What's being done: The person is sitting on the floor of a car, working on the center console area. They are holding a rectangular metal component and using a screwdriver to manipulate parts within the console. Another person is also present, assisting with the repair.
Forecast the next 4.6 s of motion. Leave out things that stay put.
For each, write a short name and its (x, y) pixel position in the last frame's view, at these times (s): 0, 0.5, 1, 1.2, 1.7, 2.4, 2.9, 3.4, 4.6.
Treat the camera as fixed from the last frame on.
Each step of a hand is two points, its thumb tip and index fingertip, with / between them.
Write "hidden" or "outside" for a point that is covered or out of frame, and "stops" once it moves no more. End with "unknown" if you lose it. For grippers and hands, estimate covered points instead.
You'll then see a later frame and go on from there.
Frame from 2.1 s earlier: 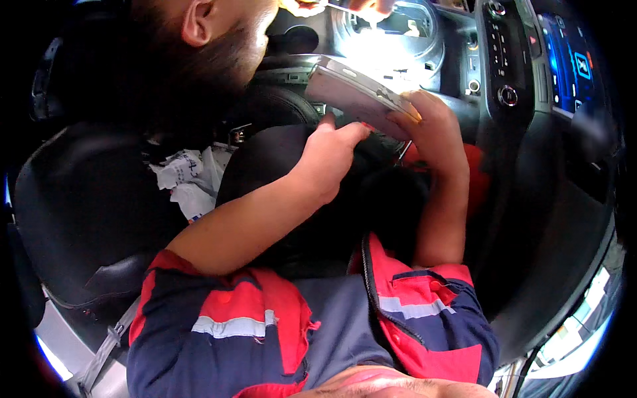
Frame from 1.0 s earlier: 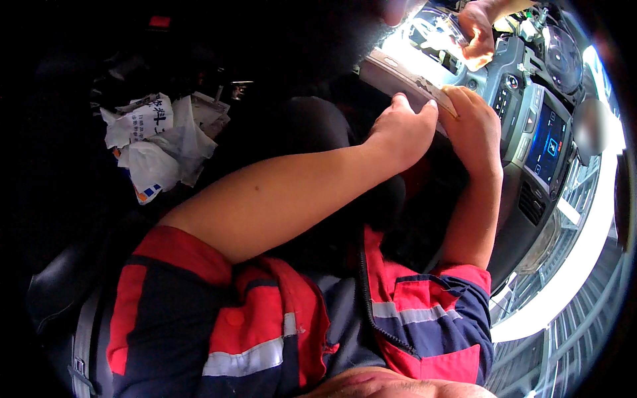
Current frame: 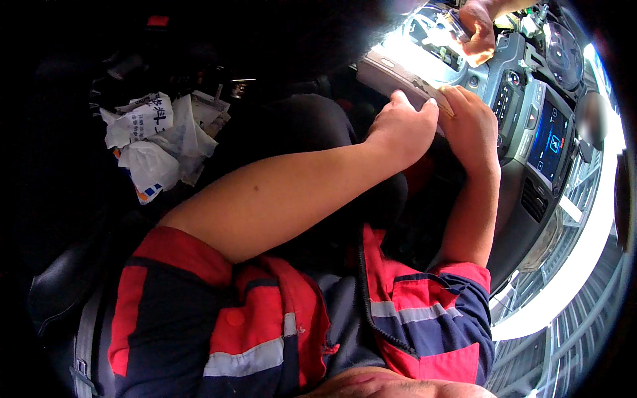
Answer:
rectangular metal work light: (402, 82) (402, 81) (402, 81) (403, 81) (403, 82) (401, 91) (398, 88) (400, 98) (409, 98)
right hand: (437, 106)/(445, 96) (436, 106)/(445, 96) (437, 106)/(446, 97) (438, 106)/(447, 97) (440, 108)/(447, 97) (435, 116)/(447, 106) (433, 113)/(444, 95) (445, 77)/(444, 65) (454, 70)/(456, 61)

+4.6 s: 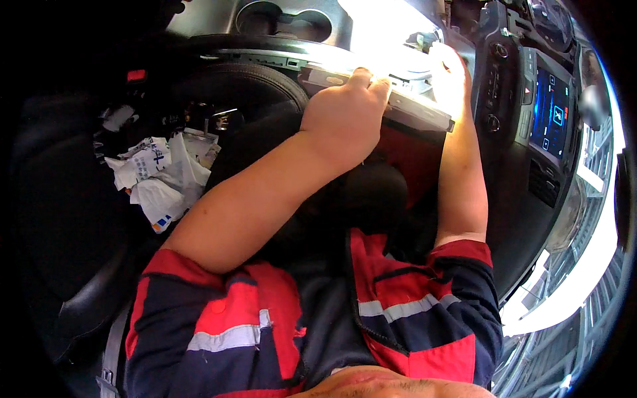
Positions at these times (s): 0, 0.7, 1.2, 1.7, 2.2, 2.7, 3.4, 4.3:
rectangular metal work light: (380, 99) (397, 92) (423, 101) (430, 97) (429, 95) stops
left hand: (379, 106)/(376, 86) (394, 98)/(393, 74) (406, 100)/(413, 68) (394, 64)/(371, 54) (396, 63)/(372, 49) (393, 62)/(371, 52) (399, 65)/(377, 55) (390, 59)/(362, 46)
right hand: (434, 57)/(435, 47) (462, 131)/(446, 96) (461, 110)/(450, 99) (469, 111)/(455, 100) (463, 107)/(450, 107) stops

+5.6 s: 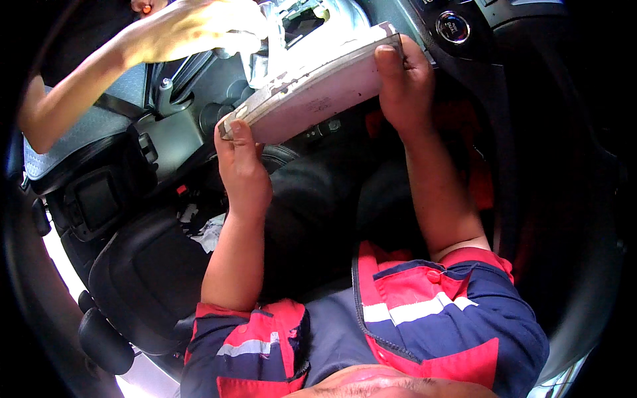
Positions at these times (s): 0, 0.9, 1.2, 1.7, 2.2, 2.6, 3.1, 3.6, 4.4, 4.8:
rectangular metal work light: (313, 87) (293, 111) (266, 133) (270, 171) (255, 179) (256, 172) (267, 160) (270, 127) (318, 110) (316, 119)
left hand: (230, 121)/(243, 110) (211, 132)/(225, 125) (184, 151)/(200, 139) (181, 158)/(202, 155) (182, 155)/(201, 148) (187, 148)/(206, 141) (193, 145)/(215, 137) (189, 142)/(212, 130) (262, 154)/(245, 138) (248, 182)/(247, 155)
right hand: (370, 50)/(378, 54) (380, 57)/(366, 68) (366, 89)/(337, 89) (297, 88)/(287, 65) (290, 68)/(290, 44) (284, 59)/(296, 35) (358, 81)/(351, 79) (336, 97)/(323, 84) (388, 67)/(378, 50) (397, 60)/(371, 46)

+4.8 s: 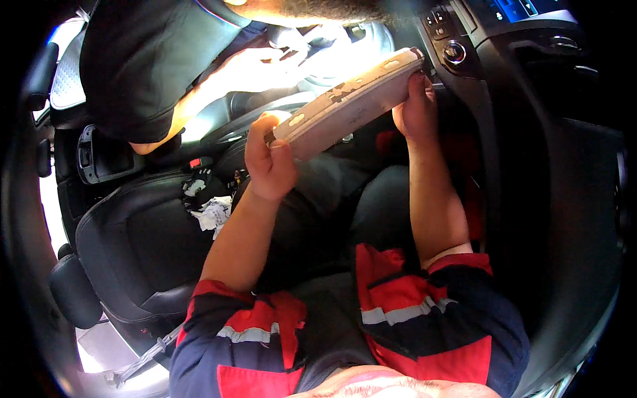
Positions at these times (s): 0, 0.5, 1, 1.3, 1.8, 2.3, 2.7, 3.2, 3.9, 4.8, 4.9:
rectangular metal work light: (346, 104) (375, 94) (362, 107) (350, 106) (324, 110) (326, 111) (324, 111) (318, 115) (339, 107) (330, 106) (330, 105)
left hand: (280, 138)/(282, 121) (202, 279)/(196, 201) (198, 350)/(176, 266) (282, 180)/(243, 137) (284, 142)/(286, 127) (289, 141)/(288, 123) (286, 141)/(284, 123) (282, 139)/(283, 118) (292, 143)/(281, 116) (278, 137)/(268, 111) (278, 135)/(269, 109)
right hand: (417, 73)/(398, 60) (438, 58)/(421, 53) (432, 71)/(411, 58) (438, 75)/(409, 54) (388, 85)/(384, 70) (388, 92)/(387, 70) (376, 95)/(380, 74) (362, 106)/(371, 86) (391, 76)/(390, 73) (391, 70)/(382, 73) (392, 70)/(382, 72)

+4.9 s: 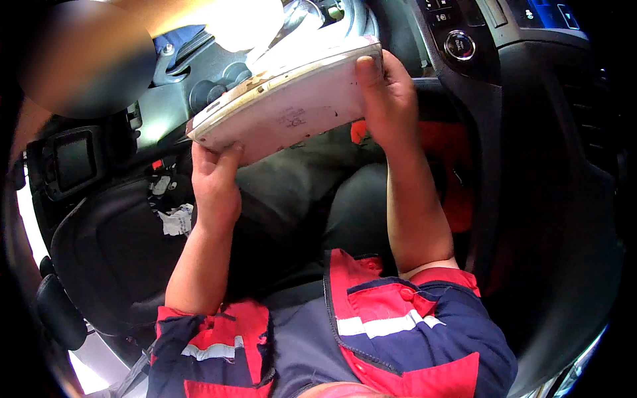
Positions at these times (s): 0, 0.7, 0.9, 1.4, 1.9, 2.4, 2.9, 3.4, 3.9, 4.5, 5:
rectangular metal work light: (287, 104) (285, 105) (286, 104) (282, 104) (263, 114) (219, 142) (152, 133) (120, 153) (104, 179) (130, 193) (125, 172)
left hand: (230, 143)/(220, 111) (232, 141)/(221, 111) (232, 143)/(220, 115) (230, 142)/(220, 113) (179, 137)/(199, 111) (133, 164)/(163, 128) (118, 159)/(140, 140) (74, 167)/(95, 149) (84, 169)/(93, 154) (95, 161)/(109, 153) (81, 154)/(98, 141)
right hand: (361, 61)/(351, 62) (356, 61)/(349, 62) (355, 59)/(348, 61) (354, 61)/(347, 64) (336, 73)/(329, 71) (293, 165)/(268, 89) (284, 127)/(282, 96) (300, 51)/(310, 25) (300, 45)/(308, 29) (303, 57)/(316, 33) (232, 104)/(238, 102)

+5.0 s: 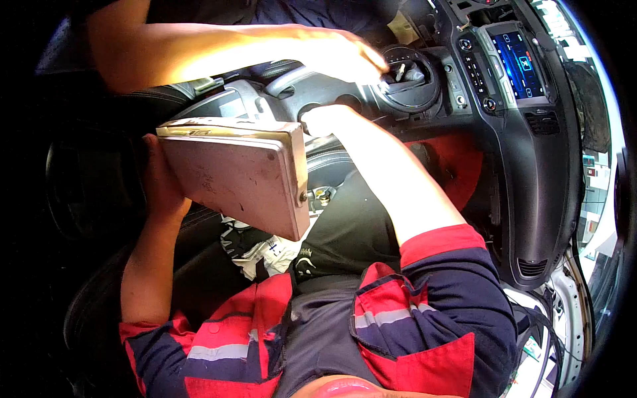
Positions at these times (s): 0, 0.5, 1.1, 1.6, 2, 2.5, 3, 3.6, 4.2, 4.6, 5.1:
rectangular metal work light: (237, 177) (220, 173) (217, 170) (226, 144) (222, 137) (206, 131) (209, 131) (208, 138) (215, 138) (220, 158) (226, 155)
center console trim panel with cup holders: (353, 95) (353, 95) (353, 95) (353, 95) (361, 93) (365, 83) (367, 85) (372, 84) (372, 85) (372, 87) (366, 94)
left hand: (147, 139)/(183, 128) (142, 146)/(173, 131) (147, 135)/(184, 120) (144, 141)/(176, 124) (135, 144)/(168, 120) (127, 139)/(159, 113) (130, 138)/(161, 116) (132, 140)/(163, 118) (136, 141)/(168, 118) (134, 141)/(168, 118) (133, 146)/(168, 127)
right hand: (318, 129)/(321, 129) (304, 125)/(302, 120) (215, 153)/(212, 153) (309, 154)/(313, 127) (333, 149)/(332, 142) (347, 141)/(349, 134) (349, 142)/(351, 135) (347, 145)/(346, 136) (335, 139)/(337, 137) (401, 71)/(410, 73) (409, 66)/(416, 72)

